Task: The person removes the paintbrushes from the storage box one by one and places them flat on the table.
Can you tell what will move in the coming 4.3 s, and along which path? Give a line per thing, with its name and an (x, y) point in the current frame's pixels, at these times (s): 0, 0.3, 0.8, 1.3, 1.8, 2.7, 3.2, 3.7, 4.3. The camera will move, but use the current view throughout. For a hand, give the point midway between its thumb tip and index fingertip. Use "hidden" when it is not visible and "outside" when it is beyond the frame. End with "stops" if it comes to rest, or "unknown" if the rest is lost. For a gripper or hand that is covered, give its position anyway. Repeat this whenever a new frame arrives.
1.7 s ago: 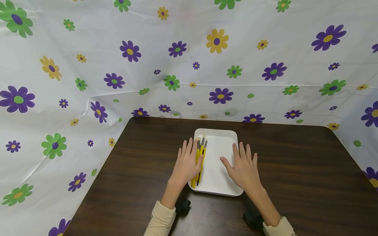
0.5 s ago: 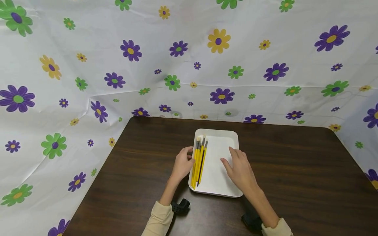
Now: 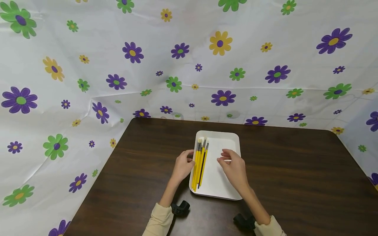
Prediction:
right hand: (223, 155) (219, 156) (212, 161) (207, 163) (203, 162) (202, 163) stops

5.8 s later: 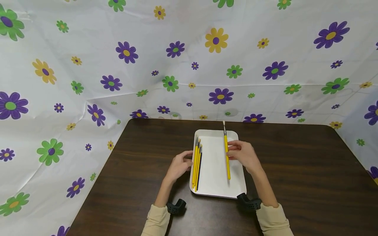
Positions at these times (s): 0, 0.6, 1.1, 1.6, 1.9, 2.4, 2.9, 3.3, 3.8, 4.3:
yellow paintbrush with rounded bristles: (227, 151) (245, 150) (252, 157) (253, 160) stops
right hand: (230, 149) (248, 150) (256, 156) (258, 159) (258, 161) (258, 160) (256, 151) (250, 149) (239, 148) (227, 153)

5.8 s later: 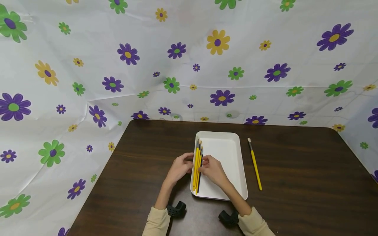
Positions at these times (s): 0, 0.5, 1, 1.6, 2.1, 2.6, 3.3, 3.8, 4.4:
yellow paintbrush with wide flat bristles: (197, 163) (197, 162) (197, 162) (197, 161) (197, 161) (198, 161) (200, 158) (204, 155) (214, 147)
right hand: (202, 165) (200, 165) (199, 166) (200, 166) (201, 165) (202, 164) (204, 163) (208, 159) (217, 153)

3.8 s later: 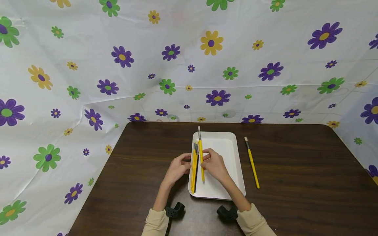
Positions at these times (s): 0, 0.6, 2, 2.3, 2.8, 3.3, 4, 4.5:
yellow paintbrush with wide flat bristles: (201, 155) (211, 147) (239, 142) (245, 142) (253, 147) (259, 153) (260, 156) (259, 156)
right hand: (205, 159) (214, 152) (243, 145) (249, 146) (259, 150) (265, 156) (265, 162) (266, 159)

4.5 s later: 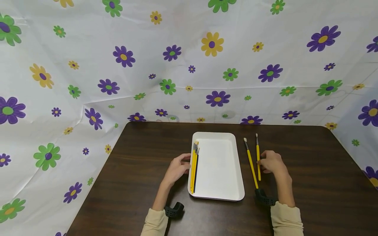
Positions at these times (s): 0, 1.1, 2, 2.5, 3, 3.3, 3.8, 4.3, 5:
right hand: (265, 160) (252, 143) (230, 148) (215, 154) unknown

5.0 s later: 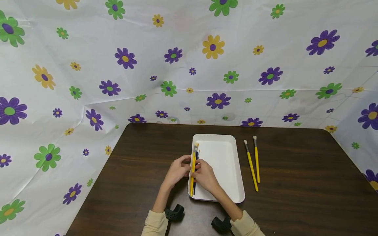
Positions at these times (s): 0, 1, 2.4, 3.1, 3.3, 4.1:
thin yellow paintbrush: (194, 168) (196, 168) (226, 151) (245, 149) (251, 148) (264, 157)
right hand: (195, 170) (198, 168) (230, 148) (249, 146) (255, 147) (270, 156)

